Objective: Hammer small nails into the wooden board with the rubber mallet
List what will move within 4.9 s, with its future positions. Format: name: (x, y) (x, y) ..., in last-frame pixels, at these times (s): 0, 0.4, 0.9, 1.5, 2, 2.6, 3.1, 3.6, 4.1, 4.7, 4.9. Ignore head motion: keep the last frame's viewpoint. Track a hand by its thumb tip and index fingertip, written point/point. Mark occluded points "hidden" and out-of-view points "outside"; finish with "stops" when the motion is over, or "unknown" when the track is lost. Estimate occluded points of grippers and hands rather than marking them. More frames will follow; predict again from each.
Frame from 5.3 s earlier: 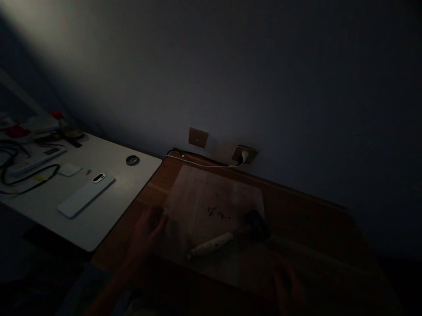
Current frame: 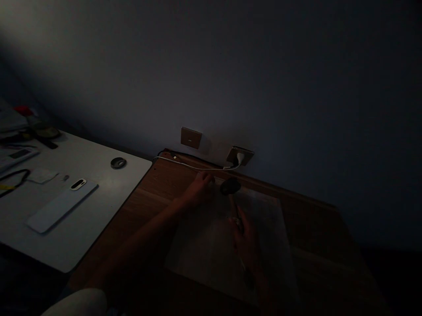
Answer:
rubber mallet with black head: (238, 223) (247, 230) (244, 233) (243, 232) (242, 231) (239, 222) (237, 222) (252, 230) (250, 230) (243, 223) (246, 223)
left hand: (211, 193)/(215, 184) (215, 209)/(217, 209) (214, 188)/(219, 187) (214, 189)/(217, 190) (215, 190)/(218, 192) (216, 189)/(223, 182) (216, 190)/(222, 183) (223, 214)/(223, 210) (225, 212)/(226, 210) (218, 197)/(223, 191) (220, 194)/(225, 187)
right hand: (230, 216)/(233, 206) (240, 224)/(243, 215) (238, 226)/(240, 216) (237, 227)/(240, 217) (236, 225)/(240, 215) (231, 217)/(235, 206) (229, 216)/(232, 205) (243, 222)/(247, 215) (243, 223)/(247, 215) (240, 215)/(241, 207) (242, 217)/(243, 208)

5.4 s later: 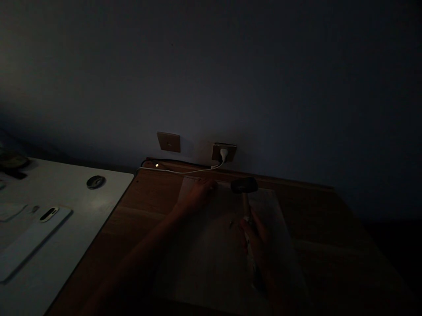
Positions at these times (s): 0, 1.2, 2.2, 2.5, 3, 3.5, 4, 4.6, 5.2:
rubber mallet with black head: (249, 222) (244, 223) (237, 225) (233, 227) (233, 228) (254, 222) (255, 221) (253, 220) (249, 222)
left hand: (212, 191)/(216, 190) (213, 196)/(217, 194) (212, 195)/(220, 184) (212, 194)/(219, 184) (211, 195)/(218, 185) (224, 202)/(230, 196) (224, 199)/(231, 199) (217, 192)/(228, 191) (219, 193)/(228, 191)
right hand: (240, 218)/(240, 209) (236, 221)/(236, 209) (229, 227)/(232, 211) (227, 227)/(231, 210) (227, 229)/(229, 210) (245, 220)/(244, 212) (247, 218)/(244, 214) (246, 218)/(244, 210) (243, 221)/(242, 208)

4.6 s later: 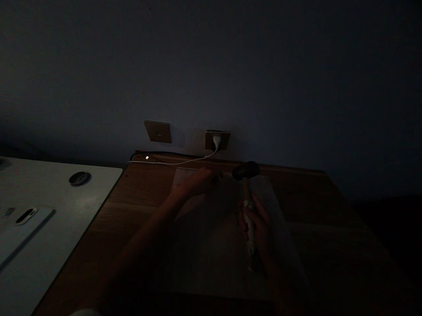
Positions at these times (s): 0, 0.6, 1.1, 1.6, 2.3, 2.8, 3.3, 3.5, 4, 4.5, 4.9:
rubber mallet with black head: (249, 206) (244, 209) (242, 213) (239, 216) (254, 212) (253, 211) (253, 211) (252, 211) (252, 212) (251, 212) (247, 214)
left hand: (212, 183)/(222, 180) (214, 183)/(223, 181) (213, 182)/(224, 174) (214, 182)/(224, 172) (222, 201)/(225, 190) (224, 207)/(225, 207) (214, 206)/(220, 199) (221, 205)/(223, 205) (223, 183)/(227, 183) (223, 183)/(226, 183) (221, 184)/(227, 171)
right hand: (242, 205)/(239, 198) (238, 208)/(237, 196) (235, 214)/(237, 197) (231, 217)/(234, 198) (244, 211)/(248, 196) (245, 209)/(246, 196) (246, 210)/(247, 197) (244, 211)/(247, 197) (246, 210)/(244, 202) (243, 211)/(243, 198) (238, 214)/(239, 198)

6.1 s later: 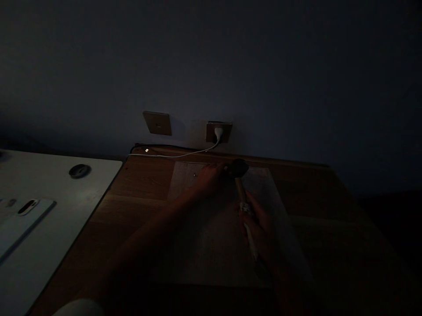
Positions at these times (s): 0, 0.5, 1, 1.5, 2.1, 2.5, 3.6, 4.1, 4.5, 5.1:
rubber mallet with black head: (245, 208) (244, 208) (261, 205) (258, 204) (261, 203) (261, 203) (259, 204) (253, 207) stops
left hand: (223, 177)/(229, 166) (222, 177)/(228, 167) (238, 202)/(241, 198) (231, 191)/(237, 193) (233, 176)/(240, 177) (231, 177)/(237, 179) (233, 176)/(241, 170) (235, 180)/(241, 164) stops
right hand: (238, 209)/(239, 192) (238, 208)/(239, 191) (253, 202)/(254, 188) (252, 204)/(251, 190) (255, 203)/(251, 194) (255, 203)/(253, 196) (251, 204)/(253, 188) (244, 206)/(249, 190) stops

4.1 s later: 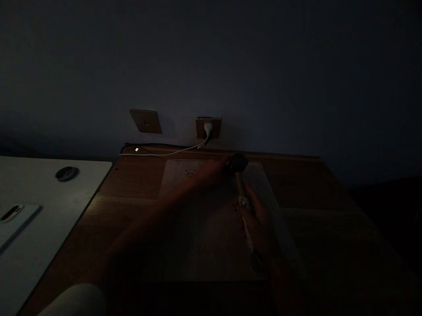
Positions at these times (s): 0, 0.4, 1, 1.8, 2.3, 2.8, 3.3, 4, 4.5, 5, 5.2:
rubber mallet with black head: (244, 202) (243, 201) (243, 200) (254, 198) (256, 198) (257, 198) (258, 198) (259, 194) stops
small metal nail: (230, 165) (229, 165) (228, 164) hidden hidden (229, 174) (229, 174) (229, 174) hidden hidden hidden
left hand: (227, 176)/(233, 159) (227, 175)/(232, 160) (227, 175)/(232, 159) (228, 181)/(235, 173) (234, 205)/(243, 203) (231, 203)/(240, 202) (231, 203)/(238, 200) (239, 200)/(245, 202) (233, 171)/(240, 171) stops
right hand: (235, 201)/(241, 185) (235, 202)/(240, 185) (236, 200)/(241, 185) (246, 198)/(252, 182) (249, 198)/(255, 181) (250, 198)/(251, 186) (250, 197)/(251, 185) (254, 195)/(254, 179) (255, 195)/(253, 180) (255, 194)/(251, 183) (257, 197)/(257, 180)

